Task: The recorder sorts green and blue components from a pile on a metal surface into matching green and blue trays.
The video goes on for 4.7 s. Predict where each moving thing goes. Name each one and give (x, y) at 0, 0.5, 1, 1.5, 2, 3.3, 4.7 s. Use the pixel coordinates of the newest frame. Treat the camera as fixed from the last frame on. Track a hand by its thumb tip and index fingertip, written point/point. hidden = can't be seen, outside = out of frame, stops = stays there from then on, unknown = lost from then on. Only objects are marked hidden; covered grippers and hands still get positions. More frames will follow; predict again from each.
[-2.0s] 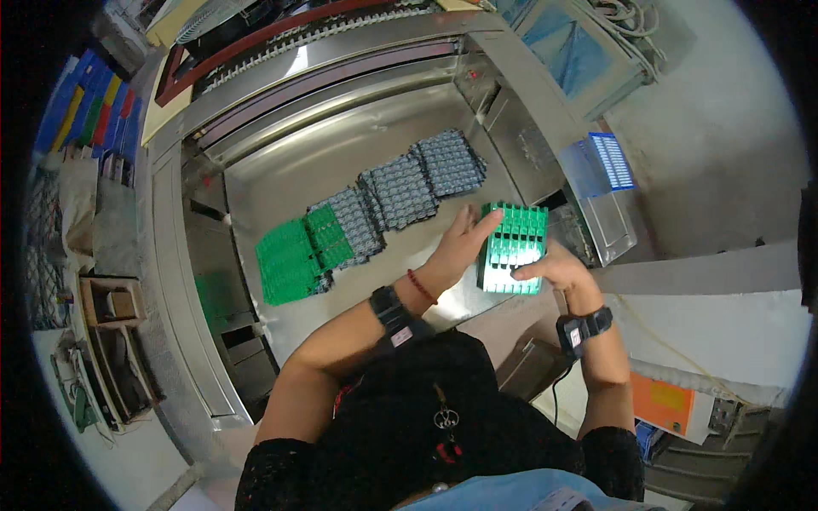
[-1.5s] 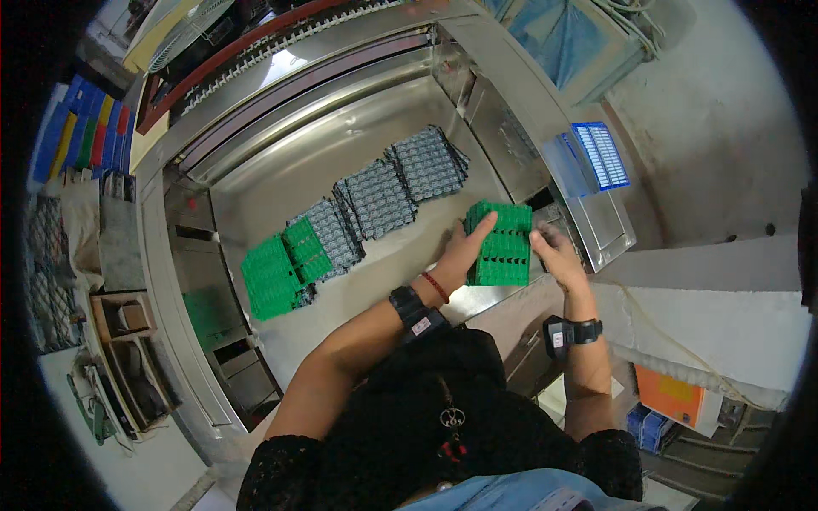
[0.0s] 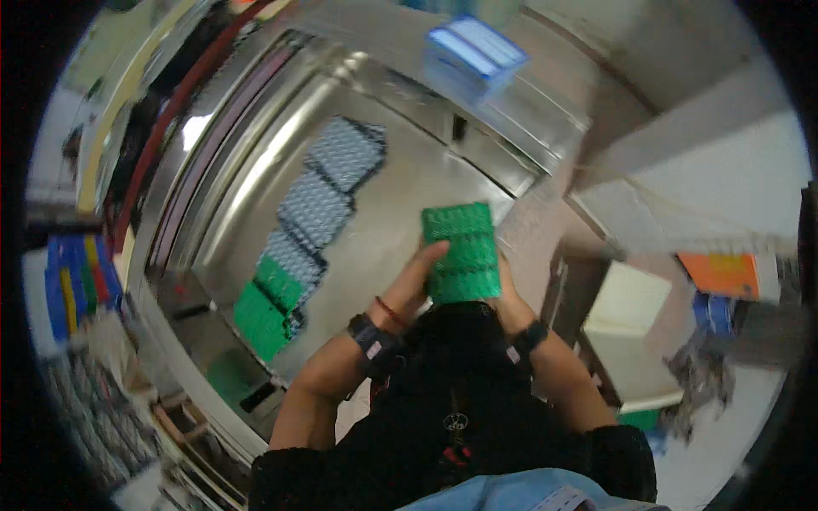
stack of green circuit boards: (461, 252) (512, 283) (645, 275) (664, 304) (636, 309) (637, 332) hidden
left hand: (438, 246)/(453, 241) (505, 267)/(522, 267) (666, 260)/(658, 269) (686, 297)/(676, 305) (652, 306)/(644, 309) (645, 335)/(640, 316) (319, 226)/(308, 217)
right hand: (493, 234)/(462, 242) (549, 280)/(527, 281) (651, 295)/(637, 289) (657, 327)/(641, 326) (631, 328)/(622, 324) (602, 306)/(604, 304) (425, 192)/(417, 195)

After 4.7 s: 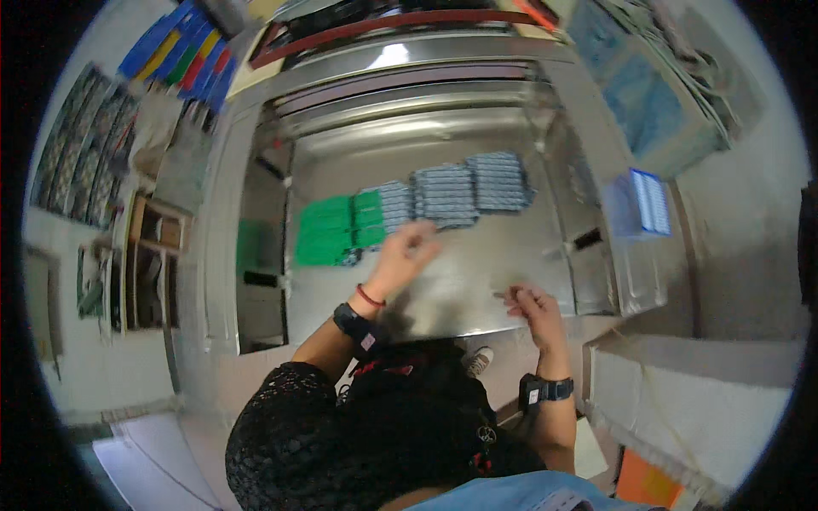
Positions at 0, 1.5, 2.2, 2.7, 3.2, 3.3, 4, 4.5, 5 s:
stack of green circuit boards: (323, 234) (329, 229) (311, 240) (306, 277) (311, 295) (314, 292) (306, 307) (309, 307) (366, 268)
single green circuit board: hidden hidden hidden (317, 233) (317, 233) (317, 233) (317, 233) (346, 245) hidden
left hand: (436, 249)/(432, 233) (317, 219)/(308, 229) (309, 236)/(306, 245) (305, 283)/(307, 276) (296, 300)/(309, 290) (291, 292)/(309, 283) (294, 309)/(307, 298) (294, 307)/(309, 296) (372, 268)/(382, 256)
right hand: (521, 293)/(513, 288) (359, 222)/(368, 220) (307, 264)/(333, 240) (324, 297)/(332, 271) (384, 249)/(373, 237) (387, 239)/(377, 226) (340, 259)/(333, 242) (373, 262)/(365, 249) (415, 280)/(429, 251)

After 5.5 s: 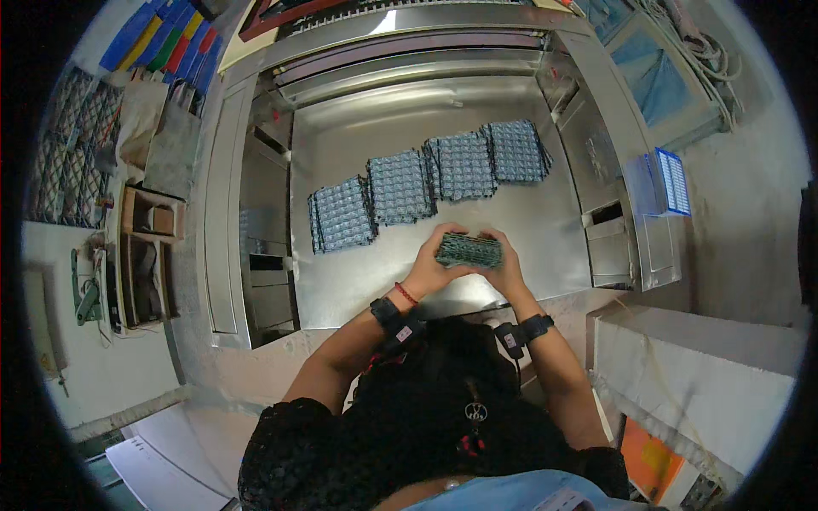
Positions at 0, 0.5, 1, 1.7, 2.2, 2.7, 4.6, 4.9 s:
stack of green circuit boards: (468, 250) (473, 247) (469, 260) (505, 283) (581, 407) (587, 431) (558, 456) (559, 455)
left hand: (474, 272)/(462, 230) (482, 267)/(462, 220) (485, 273)/(463, 235) (521, 294)/(528, 269) (589, 416)/(599, 404) (592, 438)/(594, 432) (551, 467)/(565, 461) (552, 473)/(561, 462)
right hand: (468, 266)/(483, 232) (464, 268)/(502, 219) (461, 274)/(485, 233) (491, 323)/(507, 298) (577, 461)/(579, 459) (537, 485)/(539, 488) (539, 487)/(533, 489) (535, 486)/(532, 487)

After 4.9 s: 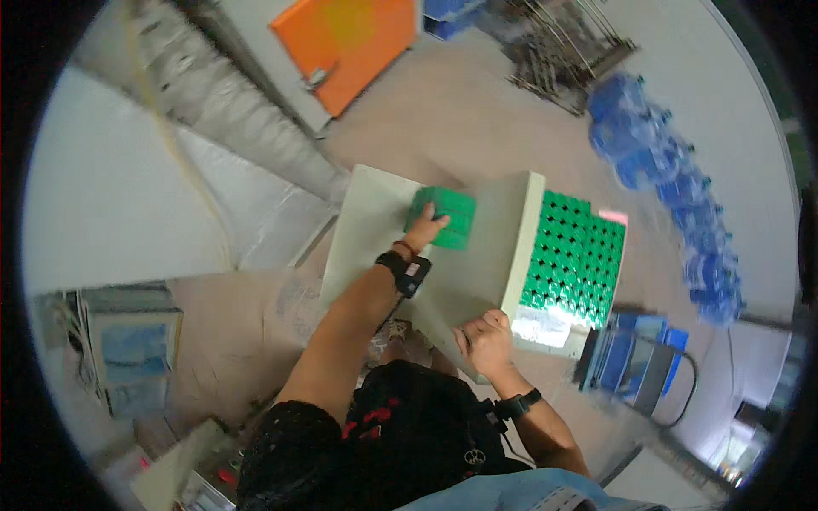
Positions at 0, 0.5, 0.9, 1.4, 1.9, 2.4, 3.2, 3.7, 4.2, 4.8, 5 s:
pile of dark blue circuit boards: (263, 510) (263, 510) (263, 510) (263, 510) (264, 506) (263, 498) outside outside outside (267, 503) (280, 510)
left hand: (451, 220)/(431, 202) (376, 299)/(382, 300) (326, 482)/(322, 474) outside outside outside outside outside outside outside outside
right hand: (461, 332)/(466, 333) (474, 303)/(480, 296) (450, 341)/(447, 332) (287, 474)/(281, 462) (253, 495)/(236, 478) (257, 496)/(247, 475) outside/(241, 506) (251, 508)/(235, 498) outside/(241, 507) (259, 496)/(256, 481) (278, 506)/(269, 488)

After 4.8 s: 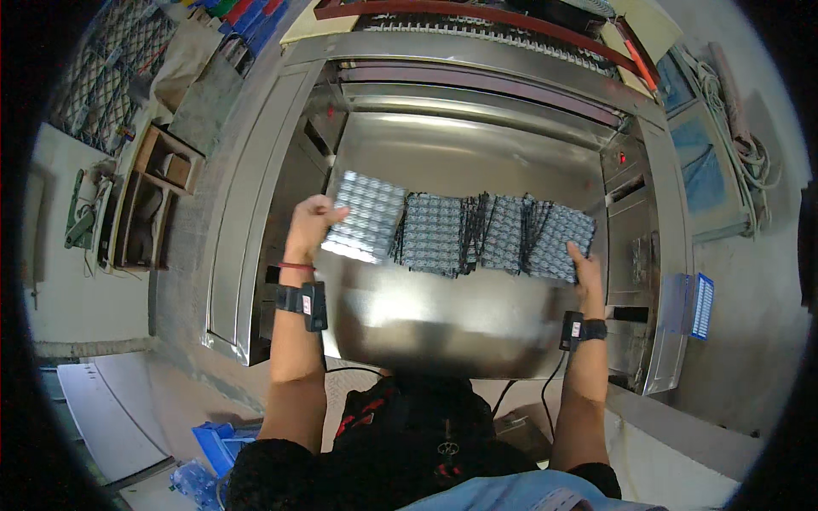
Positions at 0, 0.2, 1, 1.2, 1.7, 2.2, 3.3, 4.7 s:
pile of dark blue circuit boards: (560, 243) (535, 232) (523, 284) (521, 329) (522, 356) (539, 390) (526, 371) (487, 303)
pile of dark blue circuit boards: (432, 233) (430, 235) (466, 236) (476, 260) (484, 276) (490, 291) hidden hidden
single dark blue circuit board: (364, 217) (418, 232) hidden hidden hidden hidden hidden hidden
left hand: (345, 212)/(333, 215) (394, 220)/(385, 216) (463, 232)/(453, 201) (481, 262)/(479, 231) (487, 272)/(491, 242) (494, 284)/(496, 245) (513, 364)/(504, 309) (446, 338)/(457, 241)
right hand: (570, 244)/(571, 247) (539, 235)/(548, 240) (507, 300)/(527, 300) (504, 344)/(511, 351) (512, 358)/(512, 362) (529, 395)/(534, 383) (537, 392)/(523, 371) (481, 356)/(512, 295)

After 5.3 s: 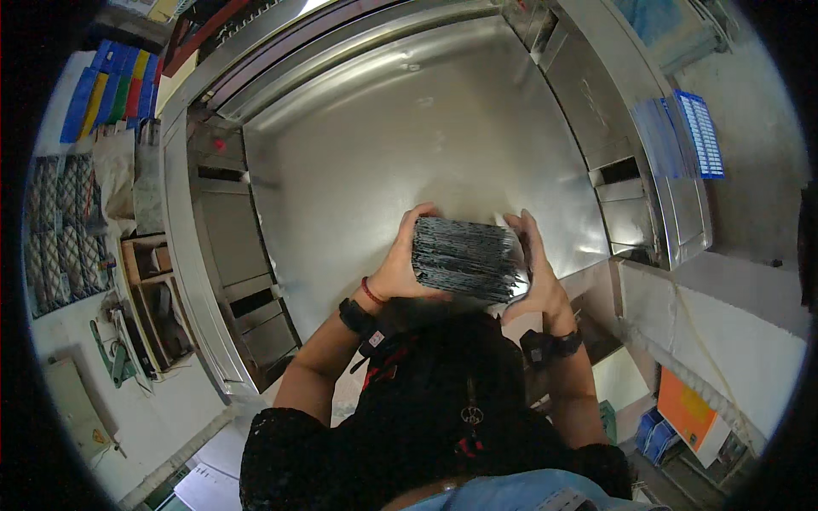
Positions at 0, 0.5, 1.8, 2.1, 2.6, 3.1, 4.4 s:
pile of dark blue circuit boards: (468, 259) (464, 265) (464, 263) (449, 255) (484, 308) (559, 387) (491, 471)
left hand: (448, 303)/(426, 201) (452, 316)/(409, 202) (415, 254)/(417, 210) (403, 245)/(421, 216) (482, 244)/(496, 250) (561, 377)/(565, 360) (556, 466)/(581, 468)
right hand: (508, 325)/(523, 214) (497, 312)/(523, 213) (480, 325)/(509, 226) (466, 295)/(486, 221) (473, 354)/(506, 304) (556, 414)/(566, 391) (485, 477)/(486, 470)

